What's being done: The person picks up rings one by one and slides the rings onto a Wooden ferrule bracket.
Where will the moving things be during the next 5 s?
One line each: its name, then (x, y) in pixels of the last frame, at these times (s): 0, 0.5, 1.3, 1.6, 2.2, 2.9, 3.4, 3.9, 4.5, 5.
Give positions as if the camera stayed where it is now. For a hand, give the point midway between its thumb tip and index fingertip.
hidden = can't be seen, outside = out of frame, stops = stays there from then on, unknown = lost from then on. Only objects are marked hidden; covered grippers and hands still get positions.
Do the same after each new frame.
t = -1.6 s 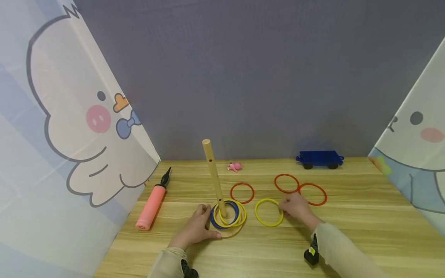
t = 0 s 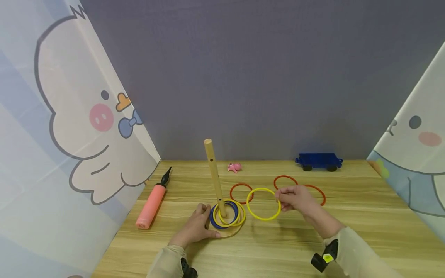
yellow plastic ring: (264, 204) (257, 192) (240, 181) (233, 169) (221, 155) (217, 166) (223, 193) (227, 211) stops
right hand: (276, 199) (272, 186) (256, 170) (249, 160) (237, 146) (230, 158) (235, 188) (237, 205) (245, 204) (253, 202)

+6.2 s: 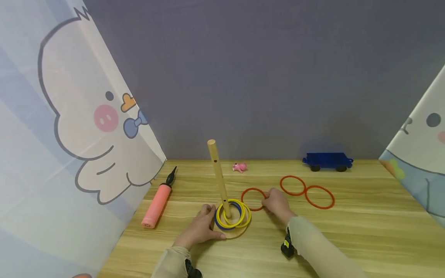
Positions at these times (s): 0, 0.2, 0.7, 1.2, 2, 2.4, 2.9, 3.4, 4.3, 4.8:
red plastic ring: (254, 199) (258, 204) (265, 215) (270, 216) (270, 206) (269, 204) (261, 194) (251, 184) (227, 162) (221, 153)
right hand: (269, 207) (273, 210) (278, 218) (283, 217) (285, 203) (284, 200) (279, 192) (270, 180) (246, 158) (239, 151)

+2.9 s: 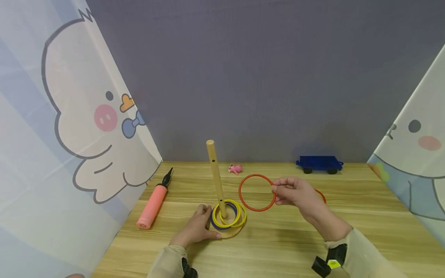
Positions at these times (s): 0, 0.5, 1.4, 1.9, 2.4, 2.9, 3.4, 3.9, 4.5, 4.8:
red plastic ring: (257, 192) (248, 182) (226, 161) (220, 153) (219, 158) (225, 175) (228, 200) (229, 211) stops
right hand: (274, 191) (266, 179) (244, 157) (237, 151) (236, 156) (239, 173) (241, 199) (241, 209) (266, 210) (290, 209)

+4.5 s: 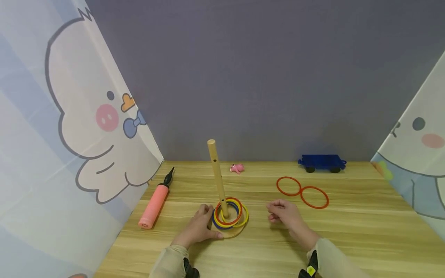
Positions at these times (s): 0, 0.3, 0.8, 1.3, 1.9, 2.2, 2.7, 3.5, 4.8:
red plastic ring: (314, 197) (314, 197) (314, 197) (316, 196) (309, 211) (304, 218) (291, 216) (272, 207) (251, 184)
right hand: (269, 209) (292, 208) (323, 209) (329, 209) (326, 217) (320, 221) (304, 220) (286, 204) (267, 182)

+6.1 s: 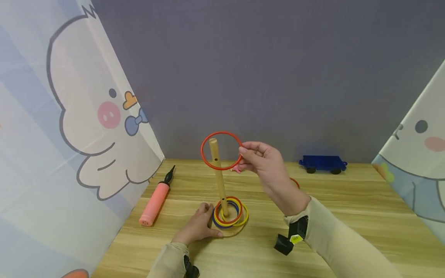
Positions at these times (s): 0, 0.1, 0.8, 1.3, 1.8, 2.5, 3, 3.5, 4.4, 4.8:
red plastic ring: (222, 151) (221, 151) (228, 184) (231, 208) stops
red plastic ring: (293, 185) (293, 185) (293, 185) (293, 185) (293, 185) (293, 185) (293, 185) (286, 185) (283, 208) (283, 212)
right hand: (240, 149) (239, 149) (242, 183) (243, 205) (252, 206) (286, 202) (298, 197) (298, 199) (300, 213) (298, 216)

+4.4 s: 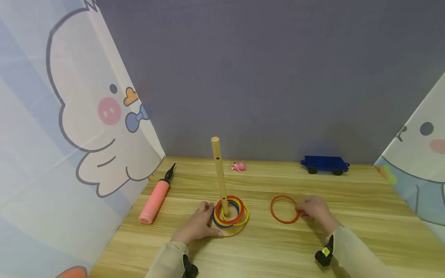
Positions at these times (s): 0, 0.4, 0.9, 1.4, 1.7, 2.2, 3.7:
red plastic ring: (285, 209) (285, 213) (276, 212) (264, 204) (258, 194) (249, 178) (228, 170)
right hand: (301, 214) (299, 217) (291, 212) (278, 199) (273, 191) (265, 172) (242, 163)

